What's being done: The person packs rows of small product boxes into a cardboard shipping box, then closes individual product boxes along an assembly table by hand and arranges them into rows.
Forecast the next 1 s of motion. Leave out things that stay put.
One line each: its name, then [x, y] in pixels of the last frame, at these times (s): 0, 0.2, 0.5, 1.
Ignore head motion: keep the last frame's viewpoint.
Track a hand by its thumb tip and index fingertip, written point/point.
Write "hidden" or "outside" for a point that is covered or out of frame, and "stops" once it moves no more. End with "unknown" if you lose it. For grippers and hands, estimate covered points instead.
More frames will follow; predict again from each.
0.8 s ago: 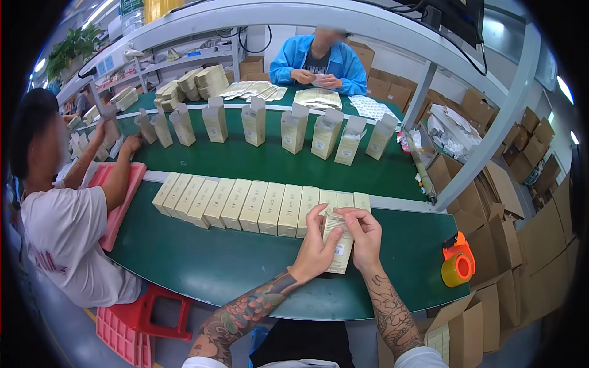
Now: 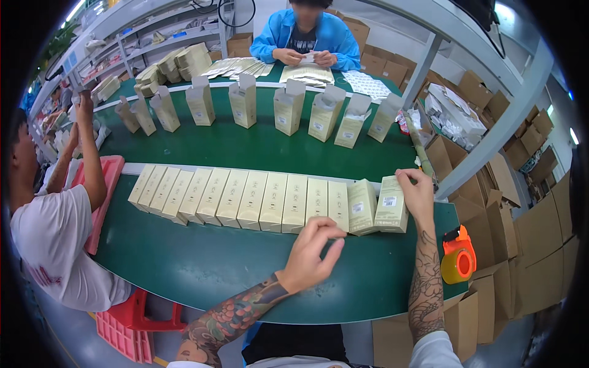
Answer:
closed cream product box: [391, 205] [398, 190] [370, 208] [370, 208]
cream product box with open flaps: [384, 119] [384, 119] [384, 119] [406, 136]
left hand: [340, 245]/[341, 231] [342, 250]/[344, 241] [338, 259]/[341, 253] [339, 258]/[341, 252]
right hand: [401, 172]/[401, 173] [402, 166]/[402, 169] [373, 154]/[377, 153] [410, 134]/[427, 129]

